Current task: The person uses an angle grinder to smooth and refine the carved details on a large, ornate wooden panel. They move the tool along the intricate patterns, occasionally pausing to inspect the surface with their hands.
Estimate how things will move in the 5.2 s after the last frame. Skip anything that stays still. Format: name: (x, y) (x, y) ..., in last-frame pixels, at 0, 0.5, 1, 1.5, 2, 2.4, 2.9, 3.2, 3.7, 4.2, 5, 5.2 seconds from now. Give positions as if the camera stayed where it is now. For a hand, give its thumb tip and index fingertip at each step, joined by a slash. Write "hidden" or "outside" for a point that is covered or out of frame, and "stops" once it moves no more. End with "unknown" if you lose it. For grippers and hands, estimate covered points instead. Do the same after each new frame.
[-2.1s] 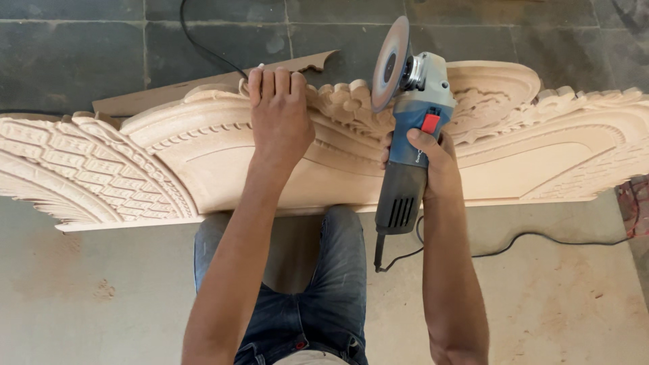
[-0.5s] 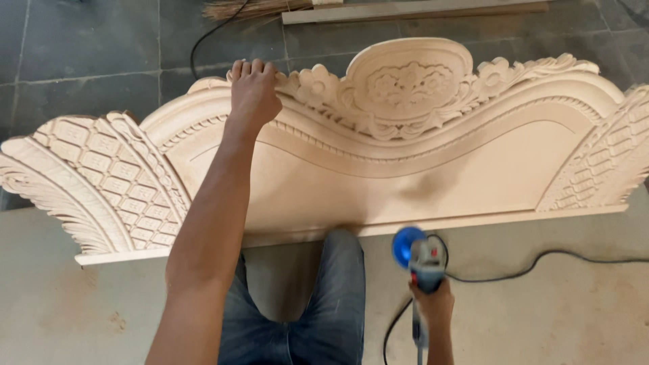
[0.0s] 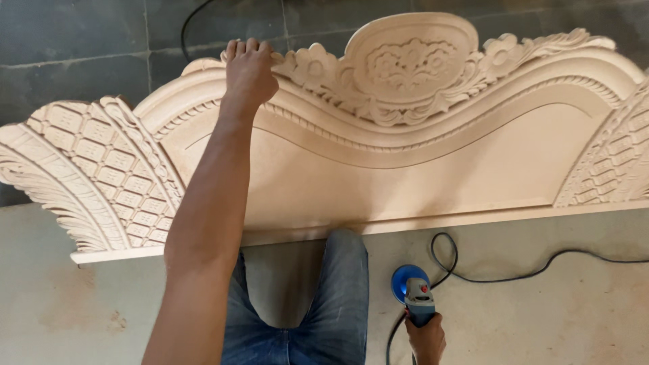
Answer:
blue and grey angle grinder: (420, 307) (411, 306) (406, 297) (393, 302) stops
large carved wooden panel: (365, 157) (366, 158) (357, 159) (339, 157) (334, 154) (342, 156) (336, 153) (333, 160) (349, 161) (349, 160) (346, 158) (334, 156)
left hand: (265, 72)/(268, 51) (267, 73)/(271, 52) (260, 80)/(266, 57) (248, 85)/(253, 62) (238, 82)/(244, 61) (233, 96)/(237, 79) (245, 105)/(252, 71) (254, 101)/(259, 61) (215, 98)/(215, 76) (206, 107)/(203, 73) (266, 91)/(271, 70) (248, 81)/(252, 60)
right hand: (404, 313)/(432, 315) (398, 311)/(423, 308) (389, 303)/(420, 293) (352, 161)/(381, 134) (323, 59)/(337, 17) (323, 77)/(338, 36) (340, 77)/(357, 37) (367, 75)/(365, 41) (391, 69)/(392, 41) (386, 76)/(384, 43) (376, 93)/(366, 44) (354, 132)/(360, 83)

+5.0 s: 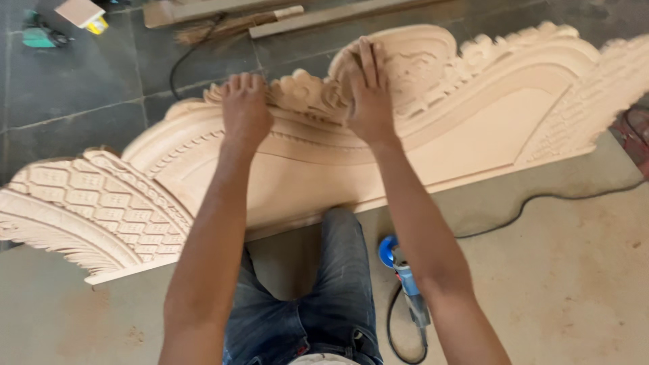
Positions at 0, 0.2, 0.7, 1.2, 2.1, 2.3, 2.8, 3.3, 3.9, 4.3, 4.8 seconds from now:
blue and grey angle grinder: (407, 279) (407, 279) (407, 279) (407, 279) (407, 279) (407, 279) (394, 272) (392, 260) (462, 205) (495, 146) outside
large carved wooden panel: (340, 157) (327, 157) (323, 148) (317, 147) (325, 156) (327, 155) (328, 151) (302, 145) (305, 157) (302, 144) (289, 135)
left hand: (258, 106)/(260, 86) (239, 99)/(241, 79) (218, 91)/(219, 72) (214, 91)/(216, 72) (223, 99)/(226, 82) (225, 99)/(228, 81) (245, 116)/(245, 99) (264, 123)/(258, 102) (287, 113)/(279, 96) (281, 105)/(270, 94) (272, 100)/(262, 95)
right hand: (359, 96)/(346, 54) (342, 133)/(343, 89) (329, 140)/(333, 98) (327, 140)/(332, 100) (327, 147)/(330, 105) (327, 145)/(330, 105) (380, 284)/(419, 276) (401, 264)/(407, 261) (547, 209)/(494, 196) (569, 146)/(533, 141) (442, 18)/outside

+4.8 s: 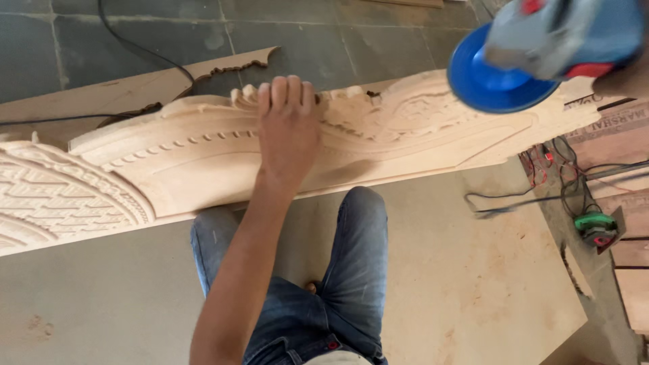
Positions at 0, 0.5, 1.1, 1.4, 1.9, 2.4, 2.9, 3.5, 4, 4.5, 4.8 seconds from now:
blue and grey angle grinder: (578, 41) (400, 36) (378, 48) (373, 51) (392, 54) (363, 55) (398, 45) (395, 49) (395, 50) (393, 52) (428, 34)
large carved wooden panel: (335, 147) (319, 139) (305, 142) stops
right hand: (518, 93)/(529, 54) (481, 58)/(466, 11) (464, 65)/(450, 31) (466, 54)/(443, 17) (479, 69)/(461, 32) (462, 53)/(437, 22) (484, 65)/(463, 31) (484, 60)/(459, 21) (487, 67)/(457, 22) (484, 64)/(464, 39) (485, 53)/(464, 24)

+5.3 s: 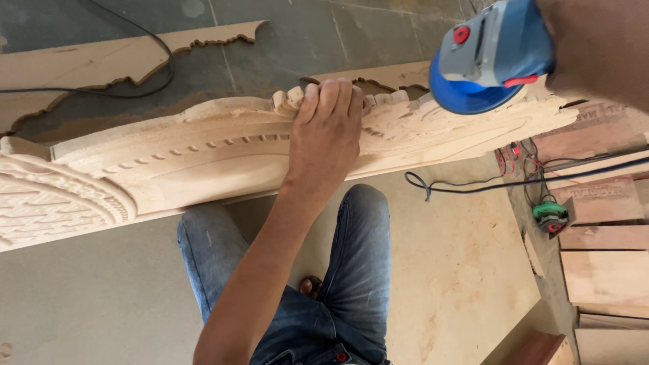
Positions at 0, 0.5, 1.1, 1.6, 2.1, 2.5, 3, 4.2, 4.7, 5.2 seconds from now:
blue and grey angle grinder: (509, 51) (487, 64) (481, 69) (543, 54) (533, 58) (502, 68) (505, 73) (539, 49) (505, 66) (504, 73)
large carved wooden panel: (340, 144) (336, 143) (335, 142) (337, 144) (342, 143) (343, 142) (351, 147) stops
right hand: (551, 69)/(536, 24) (556, 70)/(536, 19) (547, 84)/(534, 36) (534, 84)/(532, 46) (542, 78)/(534, 36) (553, 80)/(540, 35) (547, 96)/(543, 61) (568, 91)/(557, 47) (526, 78)/(525, 52) (523, 90)/(520, 62)

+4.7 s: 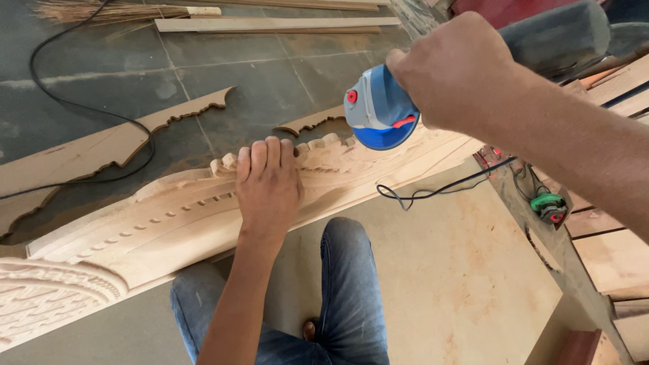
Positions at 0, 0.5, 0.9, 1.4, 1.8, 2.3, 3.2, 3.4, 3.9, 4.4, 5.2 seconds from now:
blue and grey angle grinder: (411, 89) (411, 96) (473, 77) (525, 96) (453, 87) (442, 92) (494, 170) (481, 182) (498, 177) (515, 102) (413, 90)
large carved wooden panel: (306, 188) (306, 187) (310, 187) (319, 190) (317, 190) (318, 191) (336, 197) (334, 197) (329, 211) (326, 209) (323, 202)
left hand: (291, 161)/(284, 146) (289, 162)/(283, 146) (291, 161)/(284, 144) (287, 163)/(283, 146) (285, 165)/(281, 145) (284, 166)/(281, 148) (306, 166)/(288, 153) (298, 166)/(285, 154) (285, 160)/(259, 168) (285, 144)/(275, 158) (282, 142)/(273, 153)
right hand: (432, 95)/(422, 74) (432, 106)/(420, 84) (492, 119)/(497, 74) (499, 109)/(512, 81) (474, 124)/(480, 73) (458, 130)/(464, 78) (506, 166)/(483, 157) (512, 183)/(472, 169) (546, 175)/(491, 168) (495, 136)/(509, 86) (441, 120)/(424, 73)

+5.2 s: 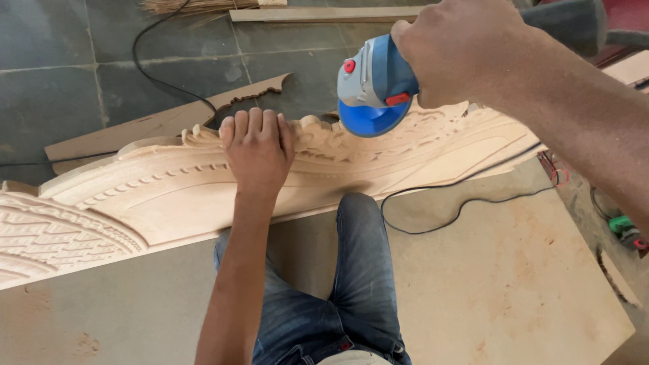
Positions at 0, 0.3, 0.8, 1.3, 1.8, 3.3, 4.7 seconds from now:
blue and grey angle grinder: (408, 66) (449, 65) (524, 66) (425, 72) (513, 67) (467, 185) (407, 110)
large carved wooden panel: (319, 177) (323, 179) (327, 179) (324, 180) (328, 178) (331, 172) (291, 166)
left hand: (282, 116)/(276, 127) (282, 118)/(276, 129) (278, 119)/(272, 132) (275, 121)/(270, 133) (274, 122)/(268, 134) (272, 108)/(270, 86) (293, 103)/(284, 79)
right hand: (438, 97)/(420, 48) (473, 105)/(481, 61) (525, 114)/(552, 56) (444, 111)/(444, 57) (521, 111)/(528, 62) (489, 189)/(449, 168) (387, 109)/(397, 99)

